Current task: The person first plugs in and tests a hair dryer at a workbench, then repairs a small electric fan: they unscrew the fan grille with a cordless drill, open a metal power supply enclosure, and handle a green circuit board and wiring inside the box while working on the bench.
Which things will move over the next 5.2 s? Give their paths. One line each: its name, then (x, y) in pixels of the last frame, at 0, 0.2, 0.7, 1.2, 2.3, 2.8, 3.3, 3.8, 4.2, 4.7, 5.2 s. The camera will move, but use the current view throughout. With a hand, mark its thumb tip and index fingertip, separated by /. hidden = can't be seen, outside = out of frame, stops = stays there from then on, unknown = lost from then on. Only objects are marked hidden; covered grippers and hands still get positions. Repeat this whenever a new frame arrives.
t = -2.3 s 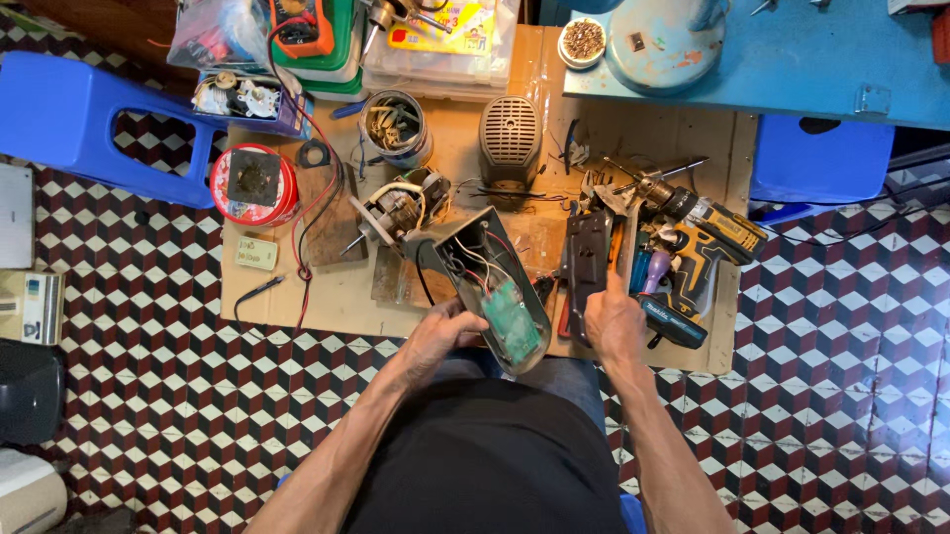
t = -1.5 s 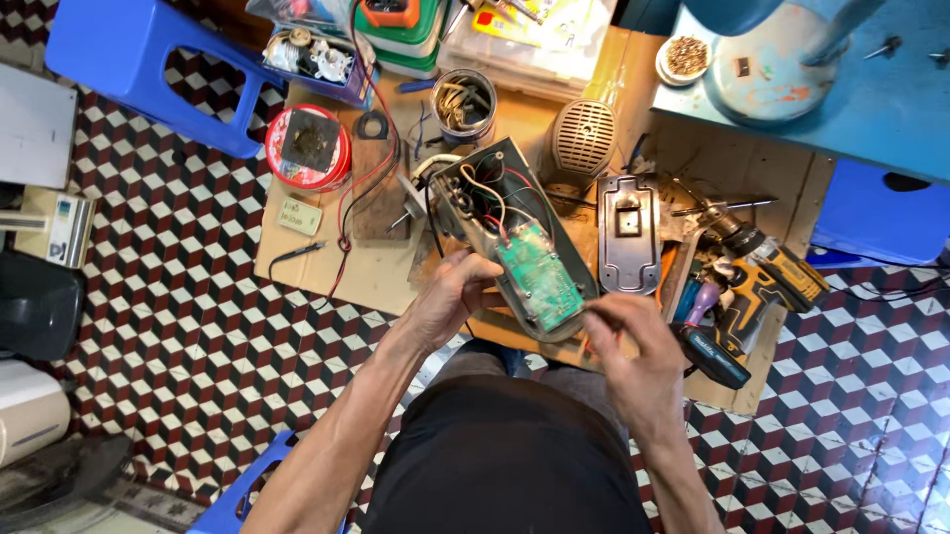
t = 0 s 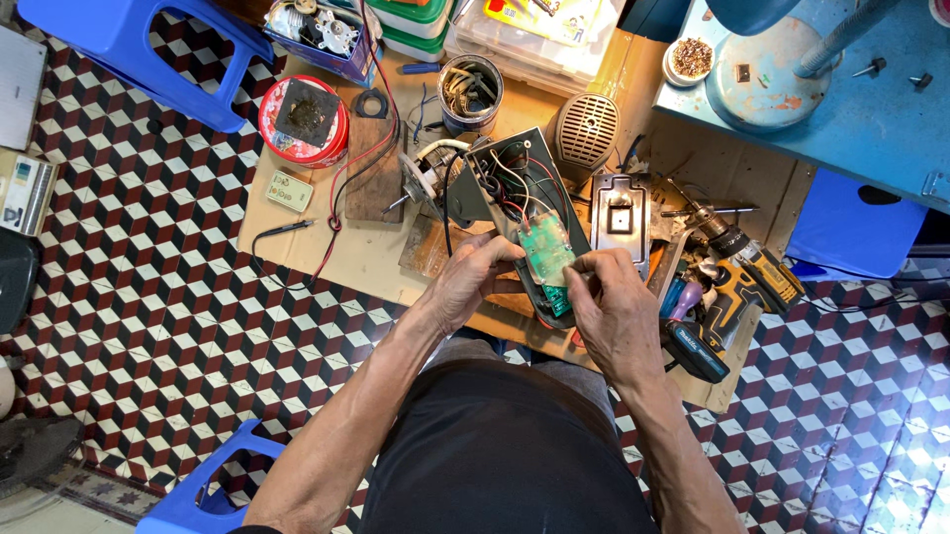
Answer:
grey fan base housing with wiring: (527, 225) (528, 225) (513, 234) (487, 259) (514, 262) (516, 271) (538, 290) (542, 290) (542, 289) (541, 288) (531, 293)
green circuit board with plastic film: (549, 261) (549, 260) (529, 270) (504, 303) (533, 302) (538, 313) (559, 330) (562, 330) (561, 329) (561, 329) (547, 335)
left hand: (515, 245)/(531, 247) (514, 243)/(529, 249) (487, 253)/(499, 258) (456, 291)/(472, 291) (494, 293)/(511, 289) (500, 306)/(518, 301) (527, 329)/(542, 326) (529, 327)/(544, 324) (529, 324)/(542, 321) (528, 325)/(542, 323) (512, 330)/(529, 328)
right hand: (569, 278)/(579, 275) (564, 274)/(576, 270) (549, 287)/(558, 279) (523, 346)/(538, 319) (549, 337)/(550, 319) (546, 322)/(571, 301) (561, 386)/(569, 362) (557, 389)/(570, 368) (555, 388)/(566, 370) (557, 388)/(567, 370) (563, 382)/(577, 335)

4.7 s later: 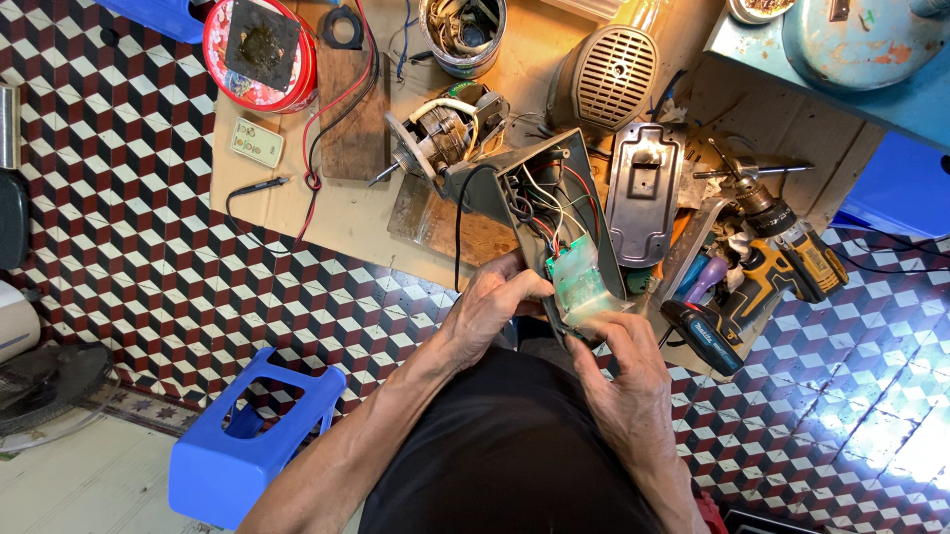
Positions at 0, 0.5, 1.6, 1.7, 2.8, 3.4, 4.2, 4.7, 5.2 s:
grey fan base housing with wiring: (560, 237) (548, 242) (522, 234) (525, 235) (522, 212) (536, 213) (541, 213) (533, 219) (524, 220)
green circuit board with plastic film: (579, 285) (563, 290) (535, 283) (538, 283) (533, 255) (548, 253) (545, 244) (540, 256) (532, 258)
left hand: (543, 282)/(558, 276) (525, 285)/(543, 280) (495, 255)/(516, 255) (499, 254)/(519, 253) (499, 227)/(513, 240) (515, 234)/(531, 239) (517, 229)/(528, 247) (511, 234)/(526, 250) (499, 236)/(516, 251)
right hand: (571, 346)/(583, 328) (577, 339)/(597, 291) (559, 316)/(565, 291) (560, 317)/(566, 292) (549, 287)/(561, 236) (537, 277)/(563, 243) (545, 248)/(563, 237) (567, 253)/(571, 247) (558, 255)/(558, 248)

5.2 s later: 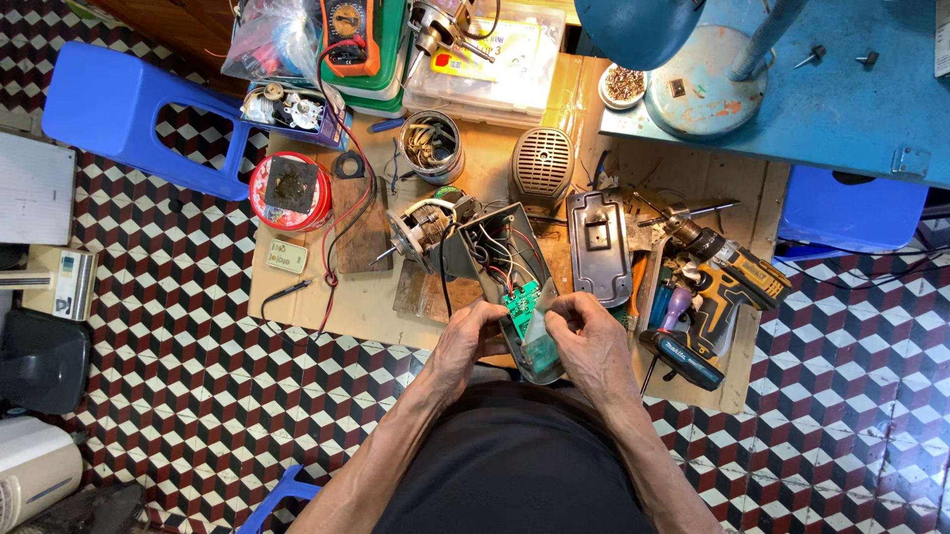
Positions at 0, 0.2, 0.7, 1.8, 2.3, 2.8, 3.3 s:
grey fan base housing with wiring: (517, 291) (518, 291) (466, 233) (586, 294) (575, 344) (570, 344) (532, 305)
green circuit board with plastic film: (530, 323) (530, 323) (488, 264) (602, 325) (589, 389) (580, 390) (535, 340)
exposed fan motor: (427, 225) (427, 225) (408, 208) (451, 226) (464, 235) (477, 213) (469, 206)
left hand: (497, 307)/(515, 320) (497, 309)/(511, 319) (442, 248)/(466, 250) (461, 270)/(423, 209) (469, 284)/(449, 215) (476, 263)/(462, 192) (462, 243)/(451, 189)
right hand: (551, 316)/(553, 312) (550, 313)/(553, 307) (511, 229)/(506, 214) (608, 241)/(586, 269) (614, 312)/(602, 317) (616, 316)/(600, 315) (565, 252)/(551, 281)

